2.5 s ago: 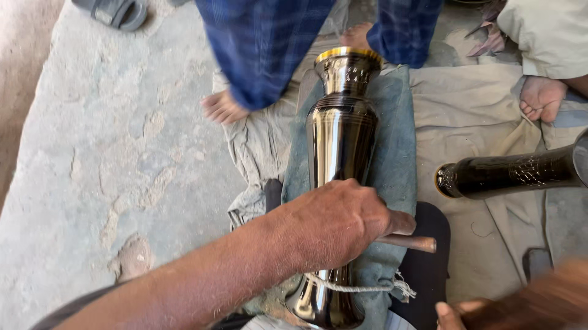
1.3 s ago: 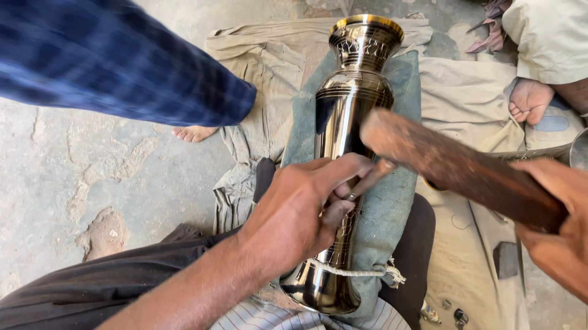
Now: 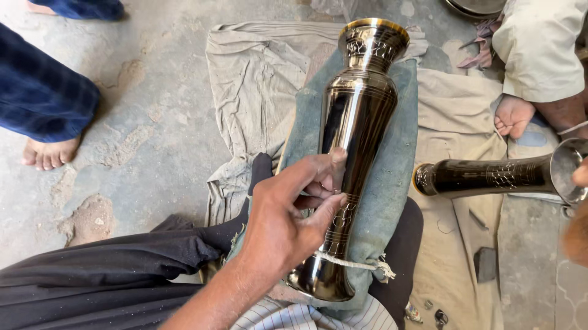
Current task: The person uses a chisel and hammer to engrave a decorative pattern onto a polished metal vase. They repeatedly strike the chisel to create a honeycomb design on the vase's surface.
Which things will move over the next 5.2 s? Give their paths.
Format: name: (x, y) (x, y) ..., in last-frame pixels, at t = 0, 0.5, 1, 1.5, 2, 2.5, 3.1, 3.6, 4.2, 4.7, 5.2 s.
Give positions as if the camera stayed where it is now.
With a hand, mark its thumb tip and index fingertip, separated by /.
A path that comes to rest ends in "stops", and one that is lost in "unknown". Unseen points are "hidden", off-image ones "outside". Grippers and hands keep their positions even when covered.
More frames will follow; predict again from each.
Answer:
small metal chisel: (337, 171) (350, 168) (382, 178) (401, 216) (399, 230) (331, 164) (309, 175) (312, 177) (354, 176) (380, 195) (390, 229)
dark wooden mallet stick: (578, 234) (562, 191) (559, 159) (516, 265) (464, 254) outside (454, 41) (538, 46) (440, 147) (530, 202) (555, 310)
left hand: (341, 204)/(341, 155) (346, 203)/(354, 151) (353, 203)/(378, 173) (359, 200)/(413, 194) (355, 199)/(407, 210) (337, 200)/(328, 155) (333, 200)/(311, 175) (334, 202)/(313, 171) (347, 209)/(351, 173) (346, 221)/(376, 187) (360, 214)/(403, 210)
right hand: (520, 180)/(535, 147) (500, 158)/(529, 140) (489, 228)/(502, 204) (490, 284)/(510, 277) (452, 279)/(471, 262) (520, 201)/(536, 168) (466, 123)/(463, 91) (457, 137)/(446, 107) (489, 189)/(481, 159) (494, 250)/(514, 226) (494, 276)/(506, 283)

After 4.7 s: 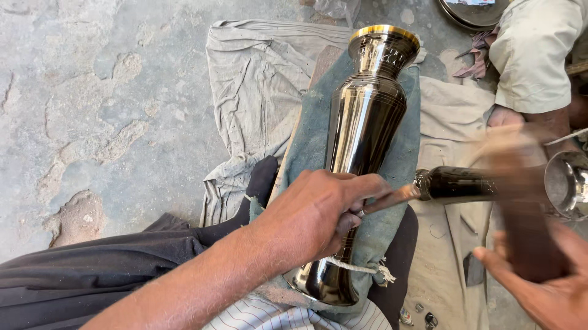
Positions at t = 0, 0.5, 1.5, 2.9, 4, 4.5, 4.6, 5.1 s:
small metal chisel: (388, 200) (398, 234) (312, 189) (362, 195) (387, 215) (390, 237) (392, 239) (380, 200)
dark wooden mallet stick: (524, 209) (543, 313) (523, 236) (433, 184) (476, 234) (454, 280) (471, 315) (477, 286)
left hand: (353, 225)/(384, 192) (368, 218)/(410, 215) (333, 211)/(319, 188) (343, 226)/(357, 193) (358, 233)/(386, 207) (354, 224)/(396, 221) (353, 232)/(398, 228) (358, 225)/(393, 183)
right hand: (488, 255)/(508, 232) (486, 279)/(497, 287) (494, 224)/(501, 211) (480, 219)/(467, 198) (432, 278)/(444, 252) (408, 291)/(427, 290) (408, 288)/(428, 284) (422, 281)/(442, 268)

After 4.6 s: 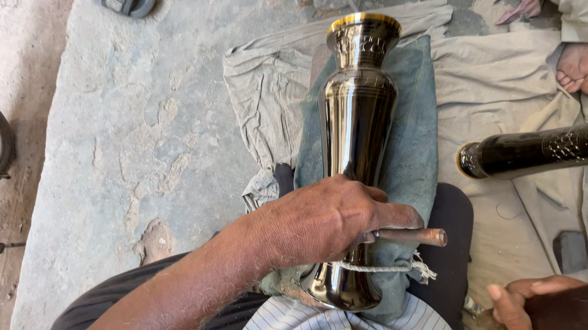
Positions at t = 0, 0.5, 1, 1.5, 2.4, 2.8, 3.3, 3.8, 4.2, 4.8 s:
small metal chisel: (410, 237) (377, 199) (337, 197) (369, 201) (280, 219) (300, 198) (410, 223) (419, 239) (394, 212) (334, 193)
dark wooden mallet stick: (560, 312) (564, 276) (459, 137) (468, 164) (400, 247) (461, 253) outside outside outside outside
polished metal vase with gold rim: (355, 154) (355, 154) (355, 154) (355, 154) (352, 160) (382, 166) (376, 160) stops
left hand: (367, 233)/(415, 224) (361, 227)/(386, 180) (350, 226)/(341, 186) (358, 231)/(366, 197) (309, 225)/(293, 211) (326, 203)/(315, 189) (378, 236)/(421, 212) (373, 236)/(426, 225) (367, 234)/(398, 201) (358, 218)/(336, 203)
right hand: (471, 282)/(497, 277) (488, 274)/(513, 257) (516, 163)/(508, 131) (510, 207)/(490, 178) (384, 302)/(390, 268) (410, 307)/(416, 260) (505, 297)/(536, 279) (528, 302)/(551, 277) (542, 269)/(557, 237) (544, 165)/(544, 125)

